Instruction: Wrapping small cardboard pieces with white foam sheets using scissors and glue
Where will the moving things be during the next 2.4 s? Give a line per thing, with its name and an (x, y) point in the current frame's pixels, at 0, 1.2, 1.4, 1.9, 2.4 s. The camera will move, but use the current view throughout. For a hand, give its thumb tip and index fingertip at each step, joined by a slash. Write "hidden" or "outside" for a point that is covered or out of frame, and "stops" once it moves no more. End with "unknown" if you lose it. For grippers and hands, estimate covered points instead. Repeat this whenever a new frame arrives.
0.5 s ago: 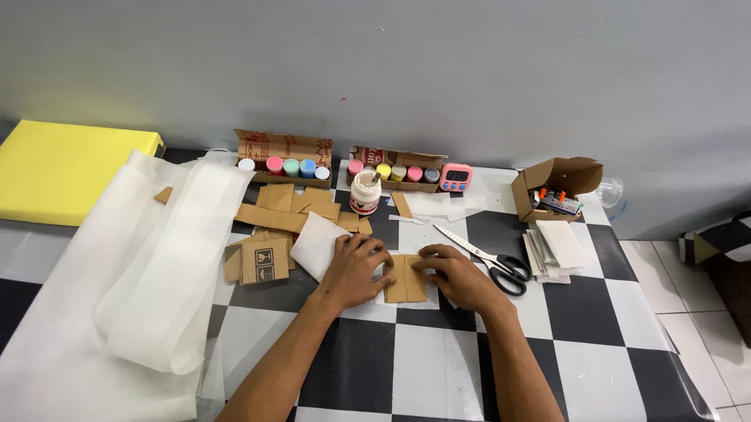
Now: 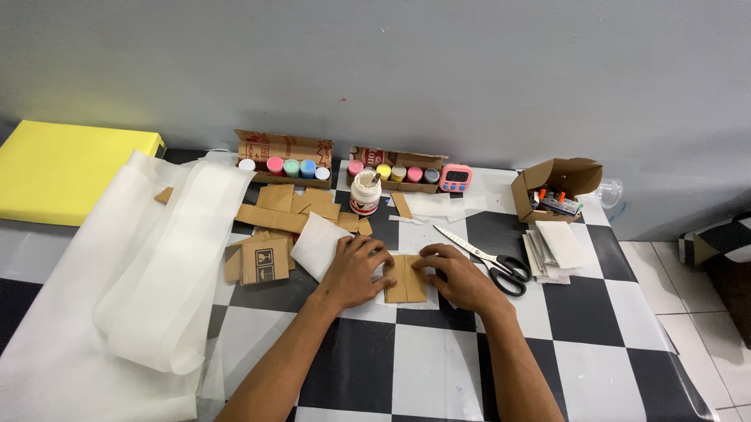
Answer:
left hand: (395, 279)/(388, 266) (406, 291)/(405, 280) stops
right hand: (425, 280)/(416, 267) (424, 279)/(416, 267) (428, 252)/(425, 245) (379, 182)/(383, 171) (370, 179)/(371, 176)

